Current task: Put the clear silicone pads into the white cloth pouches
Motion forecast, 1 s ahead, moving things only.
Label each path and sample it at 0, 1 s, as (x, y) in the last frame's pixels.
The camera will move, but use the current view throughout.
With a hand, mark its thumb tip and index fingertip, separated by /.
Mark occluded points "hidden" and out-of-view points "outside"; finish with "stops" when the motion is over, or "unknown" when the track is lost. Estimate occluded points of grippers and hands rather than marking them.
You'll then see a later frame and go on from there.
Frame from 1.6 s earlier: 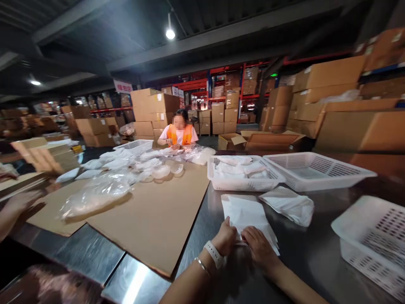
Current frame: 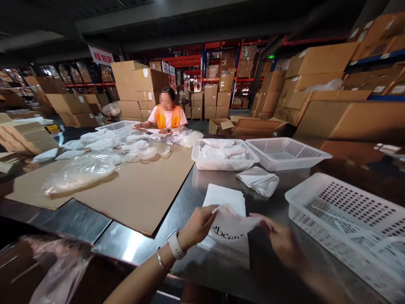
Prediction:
white cloth pouch: (230, 230) (237, 264)
left hand: (214, 210)/(222, 216) (213, 247)/(212, 263)
right hand: (259, 220)/(247, 216) (262, 268)/(259, 278)

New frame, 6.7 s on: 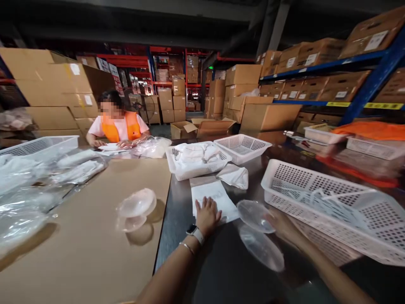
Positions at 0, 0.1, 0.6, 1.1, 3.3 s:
clear silicone pad: (254, 215) (261, 214) (270, 215) hidden hidden
clear silicone pad: (261, 247) (261, 247) (246, 273) hidden (225, 265)
left hand: (219, 211)/(215, 202) (221, 213)/(218, 203) (217, 218)/(221, 216) (216, 220)/(217, 222) (207, 229)/(216, 215)
right hand: (264, 212)/(264, 218) (272, 211)/(268, 213) (251, 303)/(247, 265) unknown

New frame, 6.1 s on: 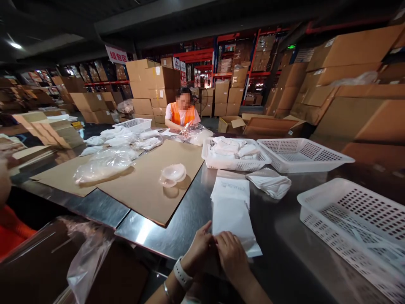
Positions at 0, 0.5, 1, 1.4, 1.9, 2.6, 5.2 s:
white cloth pouch: (234, 225) (232, 233) (231, 241) (237, 247) (238, 238) (237, 247) hidden
right hand: (221, 239)/(215, 243) (326, 216)/(317, 221) (272, 246)/(255, 243) (269, 237)/(258, 232) (261, 231)/(259, 241) (259, 245)/(256, 259) (171, 172)/(174, 171)

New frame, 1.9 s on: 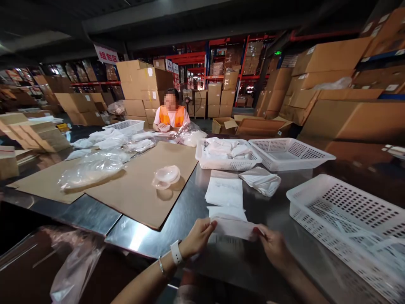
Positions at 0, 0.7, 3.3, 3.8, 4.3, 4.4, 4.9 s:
white cloth pouch: (232, 235) (230, 244) hidden hidden hidden hidden hidden
clear silicone pad: hidden hidden (167, 170) (172, 160) (237, 194) (241, 194) (231, 206)
right hand: (253, 227)/(251, 237) (252, 240)/(249, 254) (163, 173)/(167, 172) (167, 163)/(170, 166) (240, 195)/(240, 191) (244, 196)/(243, 193) (235, 217)/(233, 215)

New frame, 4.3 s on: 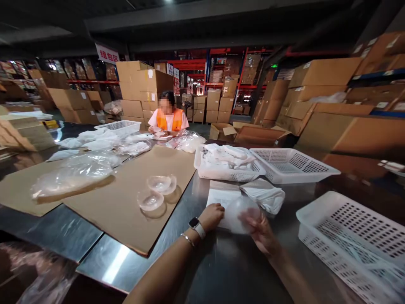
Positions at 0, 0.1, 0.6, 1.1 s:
clear silicone pad: (241, 215) (245, 214) (233, 227) (239, 220)
white cloth pouch: (223, 203) (223, 203) (233, 207) (231, 209)
left hand: (223, 216)/(221, 221) (225, 218)/(222, 223) (225, 218)/(231, 211) (220, 209)/(228, 201)
right hand: (246, 216)/(244, 210) (250, 217)/(248, 212) (239, 242)/(236, 239) (242, 230)/(240, 225)

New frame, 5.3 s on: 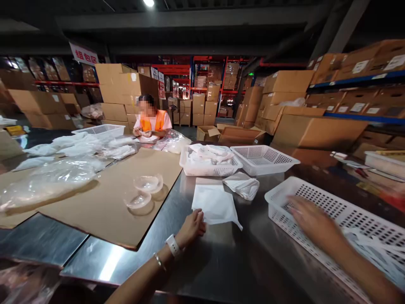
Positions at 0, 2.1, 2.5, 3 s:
white cloth pouch: (215, 205) (223, 209) (221, 223) (219, 264)
left hand: (205, 210)/(205, 216) (210, 190)/(202, 191) (200, 224)/(197, 229) (197, 286)/(209, 282)

